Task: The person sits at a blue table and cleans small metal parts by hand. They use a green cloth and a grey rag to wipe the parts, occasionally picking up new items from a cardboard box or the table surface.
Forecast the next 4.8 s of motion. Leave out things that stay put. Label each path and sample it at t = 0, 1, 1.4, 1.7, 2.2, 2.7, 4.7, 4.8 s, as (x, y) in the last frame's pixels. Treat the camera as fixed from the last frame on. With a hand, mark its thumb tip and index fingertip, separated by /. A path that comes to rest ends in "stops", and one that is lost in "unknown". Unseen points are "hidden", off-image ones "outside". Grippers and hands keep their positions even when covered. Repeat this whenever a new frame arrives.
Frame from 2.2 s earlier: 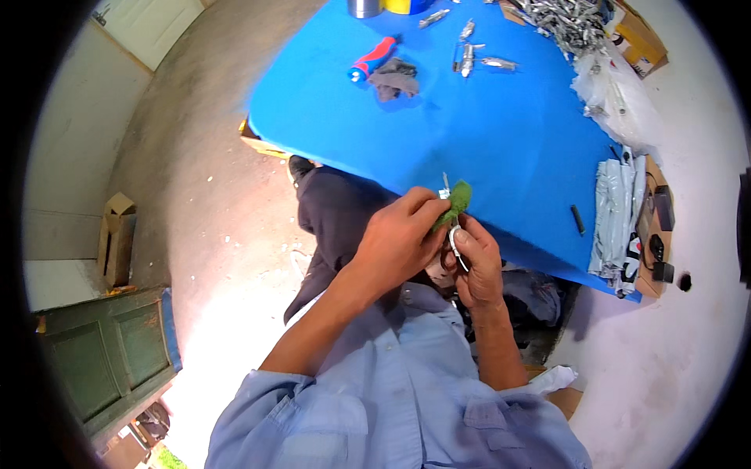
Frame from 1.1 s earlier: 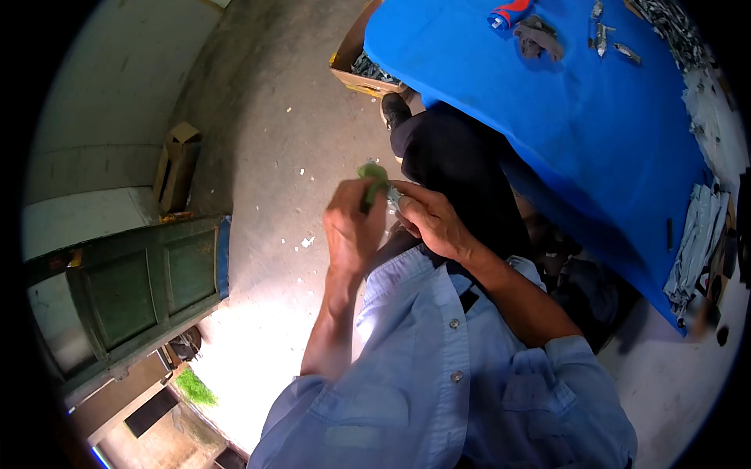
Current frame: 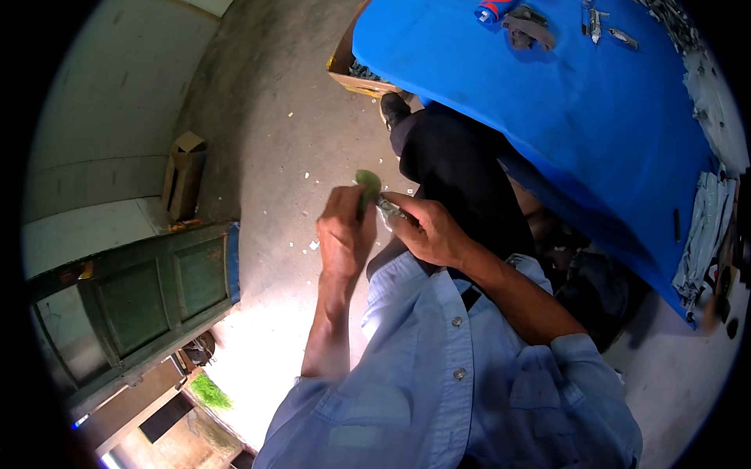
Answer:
green cloth: (367, 186) (332, 190) (356, 182) (386, 198) (369, 170) (397, 209) (386, 202) (383, 200)
silver metal part: (388, 208) (384, 194) (386, 195) (386, 178) (393, 191) (397, 179) (394, 186) (392, 185)
left hand: (369, 198)/(366, 187) (328, 194)/(325, 189) (366, 190)/(360, 183) (392, 212)/(387, 200) (373, 179)/(366, 171) (403, 223)/(400, 211) (384, 204)/(381, 197) (381, 198)/(378, 191)
right hand: (394, 219)/(383, 201) (401, 196)/(386, 198) (396, 201)/(384, 197) (401, 197)/(385, 193) (401, 198)/(386, 196) (406, 187)/(389, 186) (401, 198)/(390, 209) (400, 201)/(392, 214)

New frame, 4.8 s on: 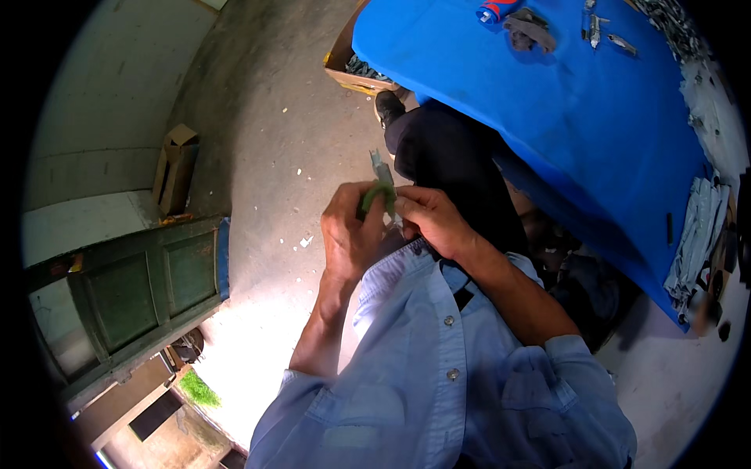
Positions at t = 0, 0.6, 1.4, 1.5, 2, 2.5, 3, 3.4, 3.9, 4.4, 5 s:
green cloth: (377, 196) (375, 198) (369, 182) (366, 175) (364, 188) (385, 195) (376, 189) (318, 186) (315, 187) (377, 185) (371, 179)
silver metal part: (386, 182) (381, 184) (389, 204) (385, 197) (387, 203) (372, 189) (392, 204) (383, 203) (374, 194) (389, 173) (389, 180)
left hand: (375, 194)/(372, 187) (381, 205)/(378, 194) (374, 190)/(372, 179) (369, 183)/(368, 173) (369, 194)/(366, 185) (382, 209)/(380, 197) (374, 202)/(371, 191) (324, 188)/(321, 184) (320, 191)/(318, 186) (383, 193)/(379, 184) (372, 180)/(370, 174)
right hand: (393, 198)/(385, 211) (392, 208)/(390, 216) (390, 217)/(393, 210) (389, 217)/(393, 208) (389, 218)/(392, 208) (389, 216)/(393, 205) (390, 213)/(395, 202) (391, 217)/(395, 202) (386, 206)/(390, 208) (396, 190)/(383, 198) (403, 189)/(387, 205)

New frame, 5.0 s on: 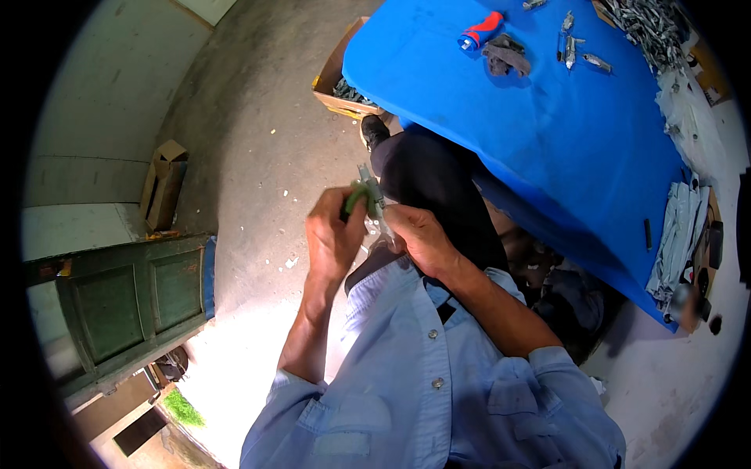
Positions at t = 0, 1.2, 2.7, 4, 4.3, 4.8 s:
green cloth: (358, 198) (376, 236) (373, 210) (421, 86) (415, 66) (423, 29)
silver metal part: (374, 199) (386, 196) (382, 191) (532, 122) (601, 118) (594, 106)
left hand: (359, 199)/(356, 194) (371, 251)/(374, 236) (373, 217)/(370, 208) (415, 90)/(413, 81) (410, 70)/(403, 62) (413, 36)/(411, 24)
right hand: (388, 209)/(373, 224) (393, 200)/(373, 205) (394, 200)/(378, 210) (546, 135)/(520, 133) (608, 125)/(590, 117) (601, 111)/(585, 105)

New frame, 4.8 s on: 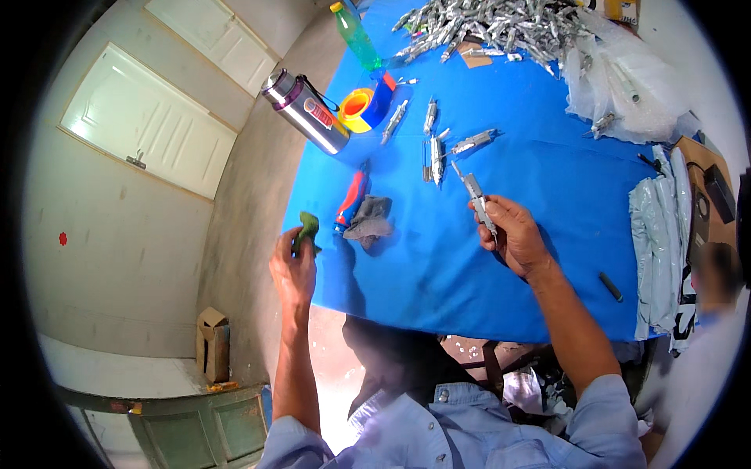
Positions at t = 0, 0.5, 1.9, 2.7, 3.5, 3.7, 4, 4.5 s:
green cloth: (306, 232) (325, 190) (340, 197) stops
grey rag: (370, 222) (370, 222) (456, 190) (517, 184) (491, 174) (490, 171) (498, 175) (484, 174)
silver metal part: (479, 202) (472, 204) (476, 227) (522, 171) (515, 193) (510, 195) (511, 198) (504, 180)
left hand: (303, 241)/(300, 229) (323, 206)/(322, 189) (459, 203)/(451, 188) (510, 194)/(513, 173) (491, 182)/(491, 169) (489, 177)/(488, 165) (498, 184)/(497, 172) (485, 171)/(484, 162)
right hand: (486, 204)/(470, 207) (483, 203)/(466, 210) (473, 199)/(455, 196) (530, 176)/(518, 168) (519, 183)/(508, 177) (509, 185)/(504, 179) (516, 179)/(508, 174) (504, 180)/(497, 176)

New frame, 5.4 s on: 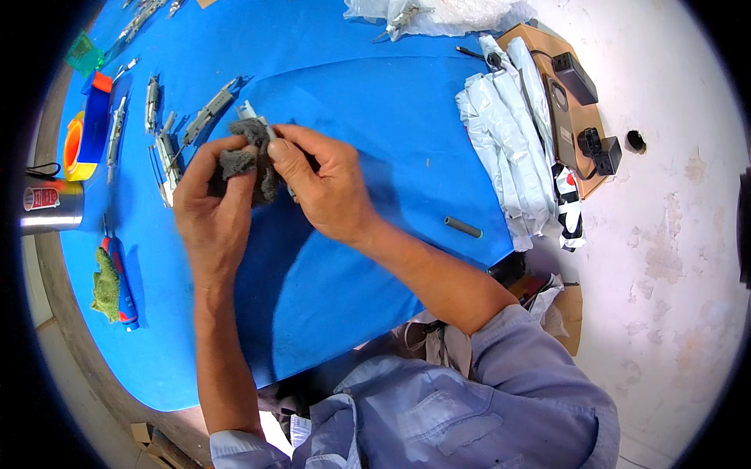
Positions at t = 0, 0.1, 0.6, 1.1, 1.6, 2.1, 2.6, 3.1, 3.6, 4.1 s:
grey rag: (248, 161) (256, 165) (285, 178) (256, 158) (266, 177) (247, 175) (257, 175) (251, 172) (231, 166) (230, 162)
silver metal part: (269, 138) (268, 130) (290, 129) (282, 156) (270, 139) (262, 158) (269, 157) (266, 156) (238, 142) (268, 149)
left hand: (248, 161)/(246, 143) (255, 166)/(252, 147) (279, 183)/(283, 168) (256, 164)/(256, 147) (281, 148)/(274, 143) (258, 139)/(264, 152) (273, 143)/(274, 159) (262, 142)/(268, 147) (246, 144)/(242, 145) (231, 144)/(223, 128)
right hand: (272, 145)/(262, 143) (275, 141)/(265, 140) (304, 127)/(285, 123) (286, 145)/(276, 132) (292, 151)/(282, 127) (432, 226)/(435, 198) (473, 96)/(480, 64) (310, 117)/(309, 108) (267, 180)/(266, 149) (275, 158)/(268, 148)

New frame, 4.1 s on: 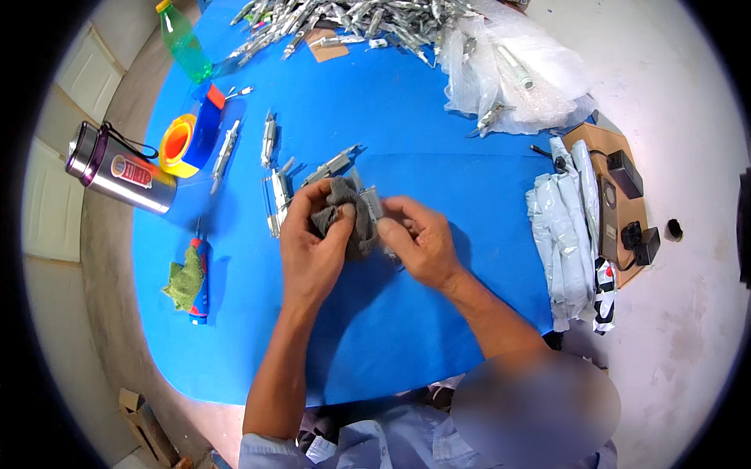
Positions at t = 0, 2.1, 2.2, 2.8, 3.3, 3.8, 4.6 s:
grey rag: (344, 218) (392, 239) (390, 237) (387, 236) (360, 223) (399, 241) (398, 244)
silver metal part: (375, 216) (398, 202) (398, 203) (391, 209) (388, 224) (398, 205) (410, 202)
left hand: (349, 204)/(341, 188) (390, 237)/(386, 224) (383, 231)/(378, 218) (386, 235)/(381, 223) (356, 208)/(352, 203) (397, 244)/(393, 232) (395, 243)/(391, 234)
right hand: (381, 225)/(375, 214) (405, 196)/(389, 188) (404, 198)/(388, 189) (400, 202)/(386, 192) (394, 208)/(375, 201) (410, 196)/(388, 190) (411, 189)/(393, 192)

